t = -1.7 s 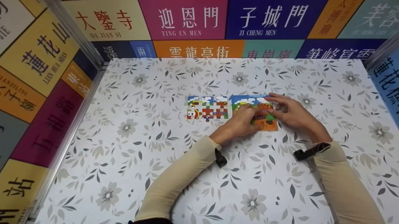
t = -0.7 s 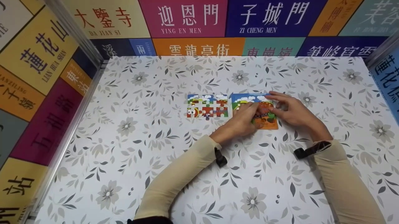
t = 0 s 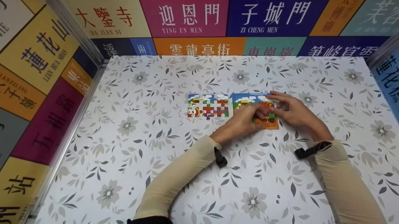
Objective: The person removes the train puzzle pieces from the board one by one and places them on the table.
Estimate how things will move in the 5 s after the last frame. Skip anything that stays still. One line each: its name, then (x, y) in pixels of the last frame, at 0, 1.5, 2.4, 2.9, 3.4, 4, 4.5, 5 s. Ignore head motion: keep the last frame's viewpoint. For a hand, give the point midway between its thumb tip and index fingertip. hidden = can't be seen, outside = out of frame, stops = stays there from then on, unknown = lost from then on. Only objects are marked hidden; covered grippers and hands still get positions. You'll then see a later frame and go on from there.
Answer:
orange corner puzzle piece with cactus and rock: (271, 122) (269, 116) (236, 114) (224, 117) (222, 122) (224, 125) stops
left hand: (269, 118) (264, 113) (237, 112) (226, 115) (225, 120) (226, 125) stops

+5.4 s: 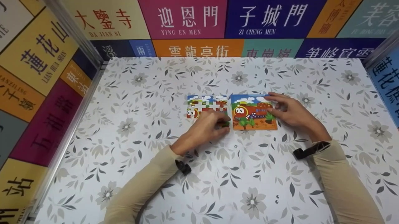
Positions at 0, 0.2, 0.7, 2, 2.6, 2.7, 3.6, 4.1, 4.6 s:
left hand: (233, 122) (238, 120) (251, 120) (257, 117) stops

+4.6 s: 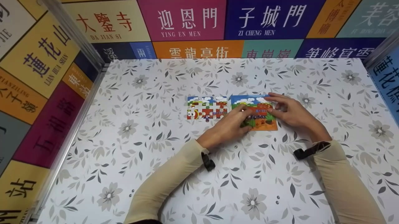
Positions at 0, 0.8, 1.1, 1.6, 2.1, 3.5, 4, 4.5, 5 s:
orange edge puzzle piece with green cactus part: (255, 123) (255, 122) (250, 119) (236, 116) (226, 115) (212, 125) (208, 131) stops
left hand: (259, 118) (258, 116) (253, 114) (238, 110) (228, 111) (210, 125) (209, 129) stops

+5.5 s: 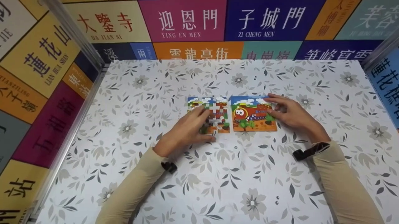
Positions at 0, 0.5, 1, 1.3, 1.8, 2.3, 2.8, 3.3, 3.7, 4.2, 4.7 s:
orange corner puzzle piece with green plants: (240, 126) (240, 126) (240, 126) (240, 126) (240, 126) (240, 126) (242, 126) (242, 126) (240, 126) (239, 124) (234, 120)
left hand: (219, 125) (238, 125) (245, 121) (246, 119) (246, 122) (248, 120) (248, 121) (249, 120) (247, 123) (247, 121) (242, 114)

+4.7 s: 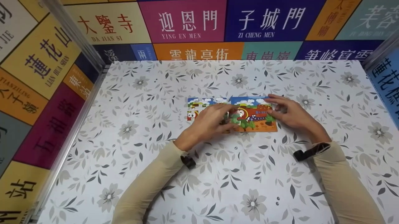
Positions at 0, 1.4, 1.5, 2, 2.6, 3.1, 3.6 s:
orange corner puzzle piece with green plants: (234, 121) (210, 122) (208, 123) (200, 127) (194, 130) stops
left hand: (242, 114) (216, 119) (215, 120) (206, 122) (201, 126) stops

